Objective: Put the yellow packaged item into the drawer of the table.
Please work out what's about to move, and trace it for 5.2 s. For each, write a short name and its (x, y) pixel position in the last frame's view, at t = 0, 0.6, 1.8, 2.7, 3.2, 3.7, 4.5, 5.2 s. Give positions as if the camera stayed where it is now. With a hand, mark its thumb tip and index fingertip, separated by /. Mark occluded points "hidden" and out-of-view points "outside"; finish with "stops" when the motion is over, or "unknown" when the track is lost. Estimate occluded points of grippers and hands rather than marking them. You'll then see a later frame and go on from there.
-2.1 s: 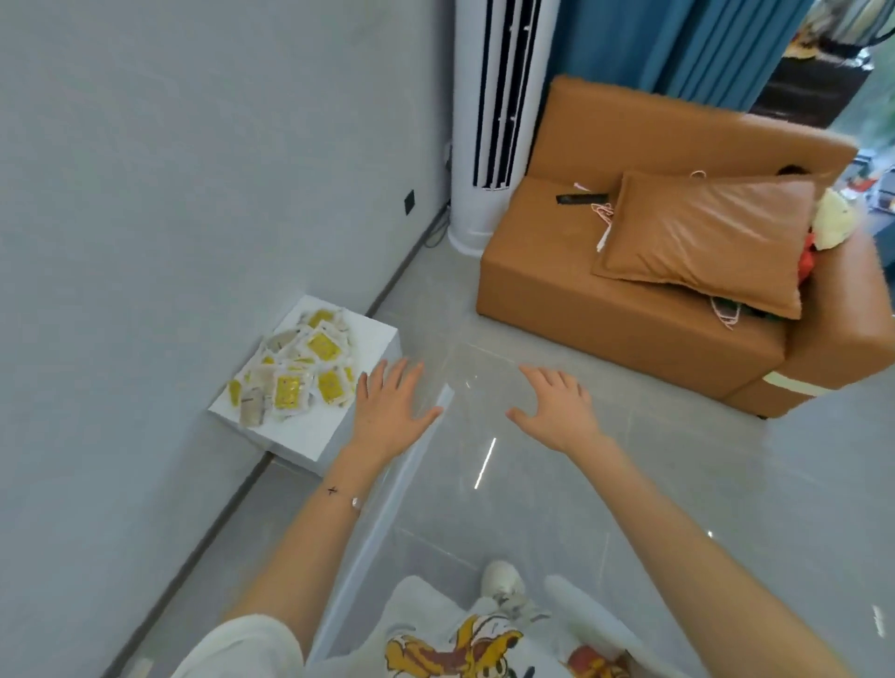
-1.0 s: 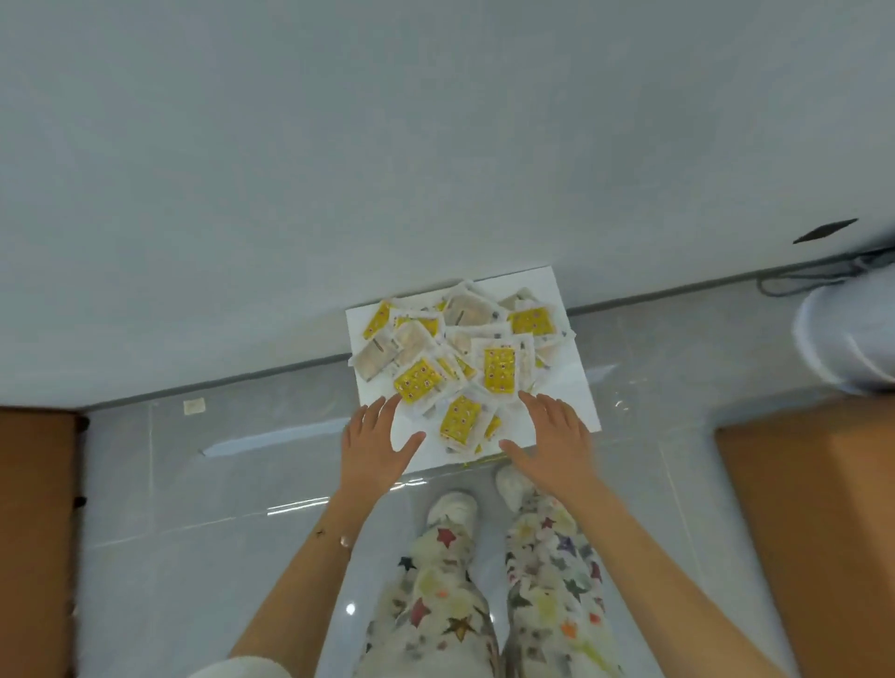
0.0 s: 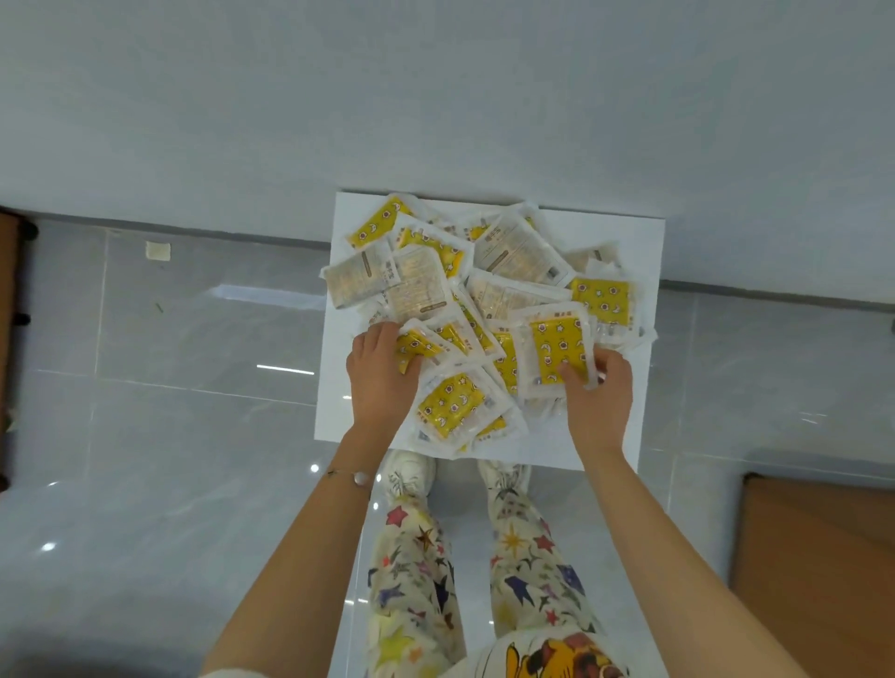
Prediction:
bunch of yellow packets: (420, 344) (381, 361) outside outside outside outside outside outside
bunch of yellow packets: (557, 348) (610, 343) outside outside outside outside outside outside
left hand: (417, 356)/(400, 335) (386, 377)/(372, 374) unknown
right hand: (563, 365)/(583, 354) (611, 365)/(636, 354) unknown

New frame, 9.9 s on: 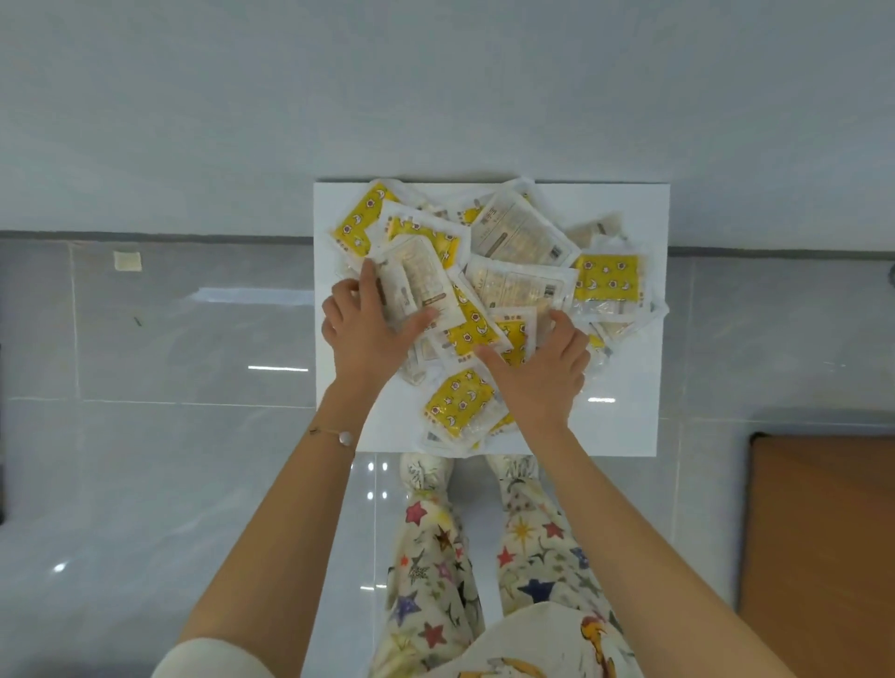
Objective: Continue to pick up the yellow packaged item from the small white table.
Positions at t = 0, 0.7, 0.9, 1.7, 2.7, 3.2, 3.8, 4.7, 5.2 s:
bunch of packets with beige backs: (411, 285) (413, 306) (411, 298) (381, 305) outside outside outside outside outside
bunch of yellow packets: (473, 327) (495, 336) (499, 337) (508, 317) outside outside outside outside outside
left hand: (434, 311)/(362, 264) (409, 335)/(370, 275) (408, 328)/(360, 253) (365, 313)/(345, 297) outside outside outside outside outside
right hand: (475, 344)/(555, 314) (528, 348)/(540, 328) (534, 343)/(544, 347) (551, 314)/(551, 293) unknown

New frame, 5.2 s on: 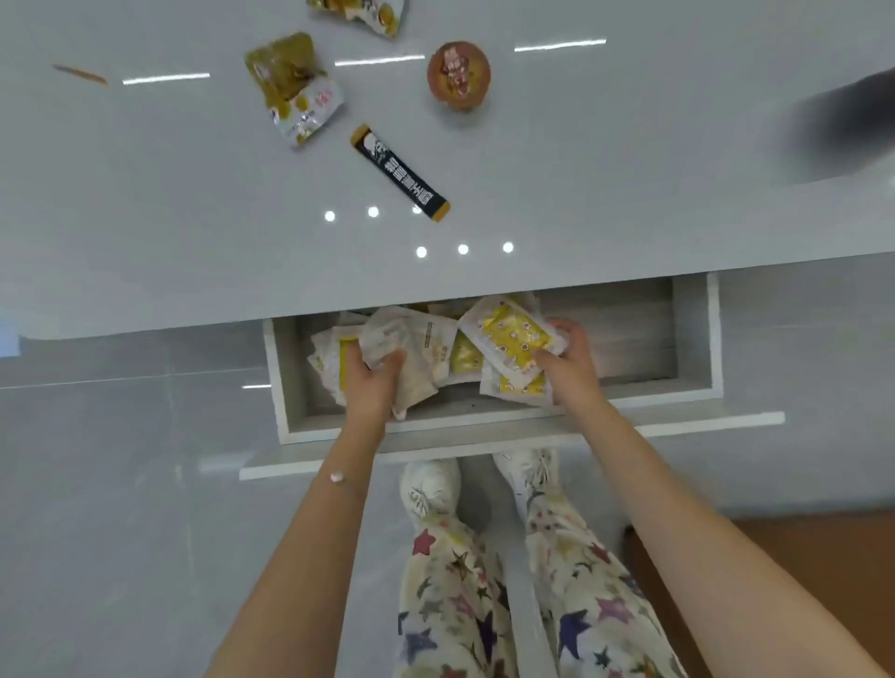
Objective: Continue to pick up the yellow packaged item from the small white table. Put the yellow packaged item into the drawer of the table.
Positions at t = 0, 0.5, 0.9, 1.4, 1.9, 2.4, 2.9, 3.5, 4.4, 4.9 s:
bunch of packets with beige backs: (407, 351) (403, 351) (396, 366) stops
bunch of yellow packets: (515, 343) (505, 328) (493, 340) stops
left hand: (399, 351)/(378, 337) (402, 364)/(358, 343) (297, 537)/(209, 415) unknown
right hand: (535, 356)/(547, 326) (524, 352)/(542, 317) (555, 458)/(590, 292) unknown

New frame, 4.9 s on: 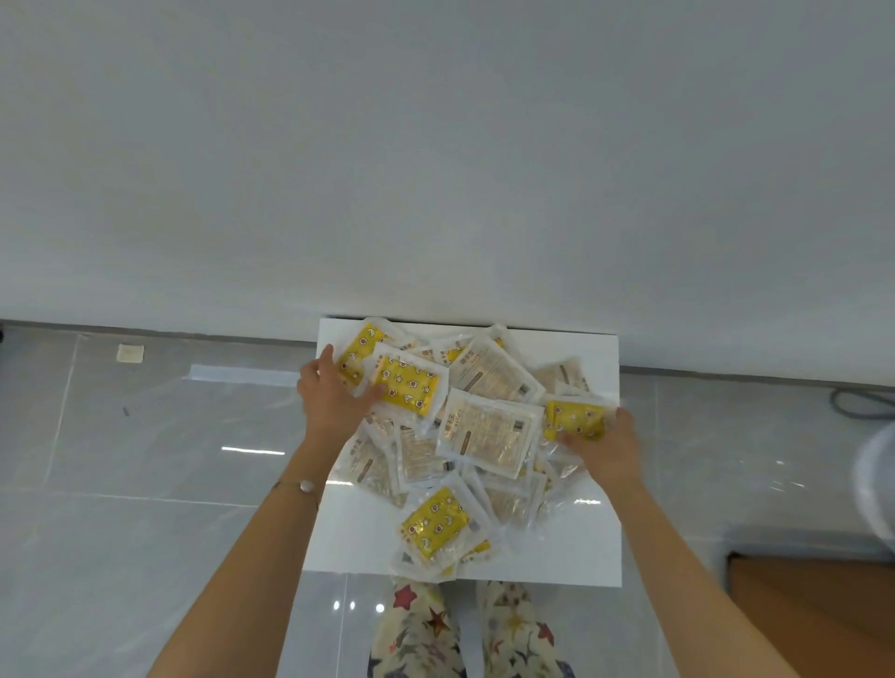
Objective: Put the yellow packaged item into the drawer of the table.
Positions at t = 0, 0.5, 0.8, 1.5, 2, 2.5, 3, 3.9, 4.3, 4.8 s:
bunch of yellow packets: (400, 380) (398, 383) (378, 387) (316, 438) outside outside hidden hidden hidden outside
bunch of yellow packets: (576, 421) (595, 432) (623, 429) (502, 440) (408, 562) hidden hidden hidden hidden outside
left hand: (386, 384)/(330, 348) (384, 390)/(352, 373) (355, 398)/(342, 385) (281, 445)/(275, 435) outside unknown
right hand: (551, 437)/(600, 414) (589, 444)/(601, 430) (619, 436)/(637, 418) (499, 437)/(520, 401) (397, 565)/(417, 481) unknown

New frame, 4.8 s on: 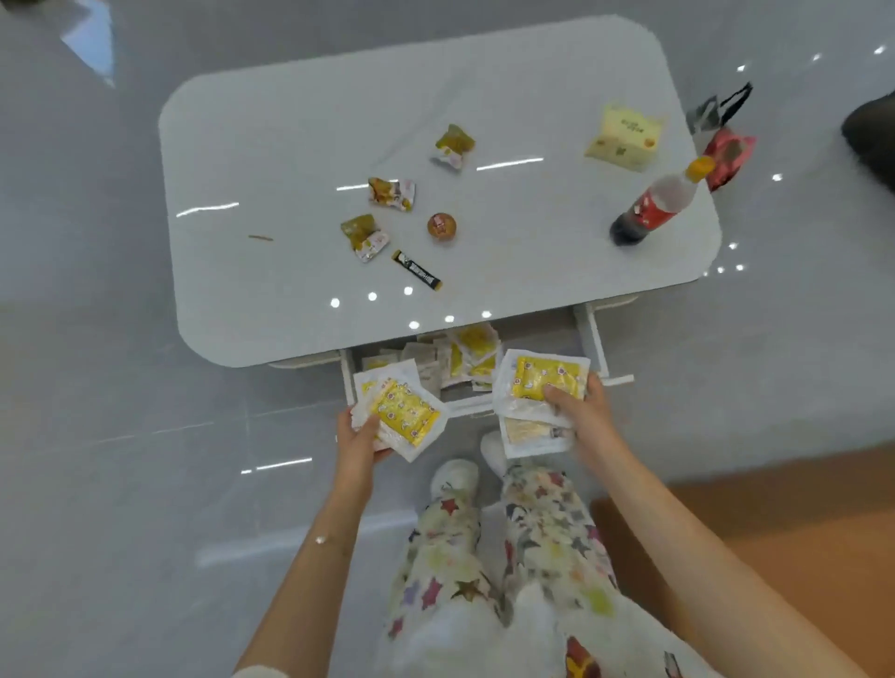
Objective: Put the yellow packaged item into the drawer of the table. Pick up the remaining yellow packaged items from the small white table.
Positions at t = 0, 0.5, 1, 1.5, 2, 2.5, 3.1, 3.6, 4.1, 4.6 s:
bunch of yellow packets: (400, 410) (403, 375) (395, 374) (395, 374) (395, 374) (395, 374) hidden hidden hidden hidden
bunch of yellow packets: (543, 391) (480, 349) (472, 344) (471, 364) (471, 364) hidden hidden hidden hidden hidden
left hand: (376, 417)/(367, 407) (386, 376)/(378, 369) (394, 371)/(377, 350) (406, 395)/(367, 365) outside/(24, 622) outside outside outside outside outside
right hand: (540, 391)/(556, 371) (478, 350)/(487, 340) (482, 354)/(490, 323) (465, 338)/(459, 270) (209, 511)/(129, 415) outside outside outside outside outside

